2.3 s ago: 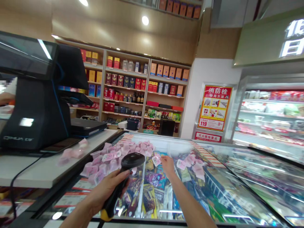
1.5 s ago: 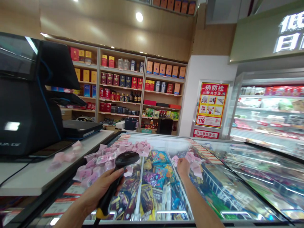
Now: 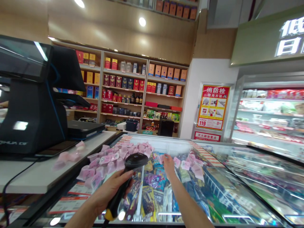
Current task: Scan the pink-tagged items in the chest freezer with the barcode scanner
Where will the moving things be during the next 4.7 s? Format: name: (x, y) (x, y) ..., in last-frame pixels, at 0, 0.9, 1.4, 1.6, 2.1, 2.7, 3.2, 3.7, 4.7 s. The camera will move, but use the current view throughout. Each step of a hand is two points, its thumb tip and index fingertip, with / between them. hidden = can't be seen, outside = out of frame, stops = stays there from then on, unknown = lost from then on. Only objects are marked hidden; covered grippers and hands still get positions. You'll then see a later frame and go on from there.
black and yellow barcode scanner: (127, 177) (109, 177) (116, 177) (123, 176) (135, 176) (136, 175) (129, 178) (121, 182) (117, 170)
small pink jelly cup: hidden hidden (149, 159) (154, 159) (158, 158) (158, 157) (156, 158) (152, 157) (179, 159)
left hand: (134, 170)/(134, 178) (117, 172)/(115, 181) (124, 170)/(123, 179) (131, 170)/(130, 178) (140, 171)/(140, 177) (140, 170)/(140, 177) (135, 172)/(133, 178) (127, 176)/(126, 182) (125, 165)/(123, 173)
right hand: (164, 156)/(162, 156) (143, 169)/(144, 162) (151, 164)/(150, 158) (156, 163)/(156, 156) (160, 161)/(160, 156) (160, 161)/(161, 156) (158, 162)/(159, 157) (155, 161)/(156, 156) (179, 163)/(180, 157)

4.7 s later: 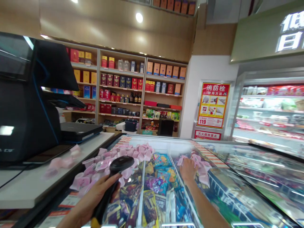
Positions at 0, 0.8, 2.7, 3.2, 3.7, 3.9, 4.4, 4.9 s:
black and yellow barcode scanner: (113, 180) (117, 185) hidden hidden hidden (120, 182) (125, 191) (131, 192)
right hand: (182, 166)/(182, 159) (155, 162)/(154, 157) (141, 155)/(139, 155) (137, 145)/(136, 142) (145, 148)/(143, 148) (162, 154)/(159, 154) (182, 182)/(171, 176) unknown

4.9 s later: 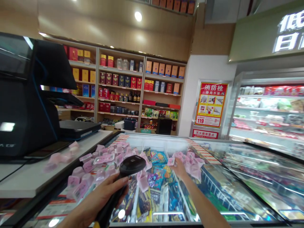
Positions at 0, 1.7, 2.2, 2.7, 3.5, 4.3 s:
black and yellow barcode scanner: (123, 181) (114, 179) (124, 180) (125, 181) (118, 179) (101, 184)
small pink jelly cup: hidden (153, 160) (158, 157) (163, 156) (159, 156) hidden
left hand: (130, 177)/(128, 183) (123, 173)/(121, 180) (131, 175)/(130, 180) (132, 178)/(131, 184) (125, 174)/(124, 179) (108, 178)/(106, 183)

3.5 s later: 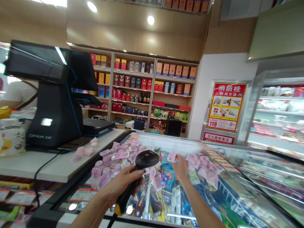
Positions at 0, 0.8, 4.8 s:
black and yellow barcode scanner: (138, 174) (123, 177) hidden
black smartphone: (74, 143) (74, 143) (54, 148)
left hand: (144, 170)/(143, 175) (128, 172)/(127, 177) (54, 158)/(32, 154)
right hand: (174, 161)/(175, 156) (159, 179)/(152, 171) unknown

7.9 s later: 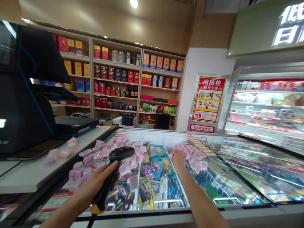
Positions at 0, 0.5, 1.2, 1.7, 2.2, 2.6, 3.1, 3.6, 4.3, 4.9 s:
black and yellow barcode scanner: (114, 169) (108, 171) (129, 167) (124, 160) (108, 166) (108, 170) (121, 166) (112, 161) (105, 167) (122, 166)
small pink jelly cup: (133, 182) (132, 181) (157, 152) (166, 151) hidden hidden hidden hidden hidden hidden
small pink jelly cup: hidden hidden hidden hidden (143, 157) (146, 159) (159, 150) (178, 154) hidden hidden
small pink jelly cup: hidden hidden hidden hidden hidden hidden hidden hidden (138, 153) (155, 148)
left hand: (121, 162)/(118, 173) (116, 164)/(114, 174) (135, 162)/(134, 173) (131, 154)/(129, 164) (114, 160)/(113, 167) (115, 163)/(114, 172) (127, 160)/(126, 170) (120, 155)/(119, 164) (113, 160)/(112, 168) (128, 161)/(127, 171)
right hand: (174, 154)/(172, 150) (131, 186)/(135, 174) (160, 157)/(160, 146) (170, 156)/(169, 147) (146, 160)/(142, 153) (153, 160)/(149, 155) (164, 154)/(162, 149) (181, 157)/(180, 152) (136, 156)/(138, 150) (157, 152)/(156, 146)

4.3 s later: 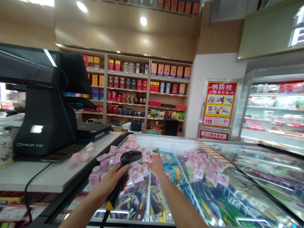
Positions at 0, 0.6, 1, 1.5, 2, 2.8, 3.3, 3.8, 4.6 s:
black and yellow barcode scanner: (123, 172) (140, 172) (141, 168) (136, 166) (132, 167) (143, 169) (129, 171) (124, 174) (141, 173)
small pink jelly cup: (150, 159) (167, 155) (173, 157) (184, 158) hidden hidden hidden hidden hidden
small pink jelly cup: hidden hidden hidden (154, 156) (151, 154) (170, 154) (186, 160) hidden hidden
small pink jelly cup: hidden hidden hidden hidden hidden hidden hidden (144, 168) (169, 155)
left hand: (131, 165)/(129, 173) (146, 167)/(144, 177) (147, 163)/(145, 174) (142, 160)/(140, 169) (138, 160)/(137, 169) (150, 165)/(148, 174) (136, 164)/(134, 173) (132, 169)/(129, 178) (148, 168)/(145, 179)
right hand: (149, 162)/(150, 156) (169, 159)/(168, 153) (176, 161)/(175, 155) (184, 161)/(183, 155) (152, 156)/(155, 155) (171, 160)/(171, 150) (186, 164)/(184, 157) (145, 169)/(143, 163) (173, 153)/(172, 153)

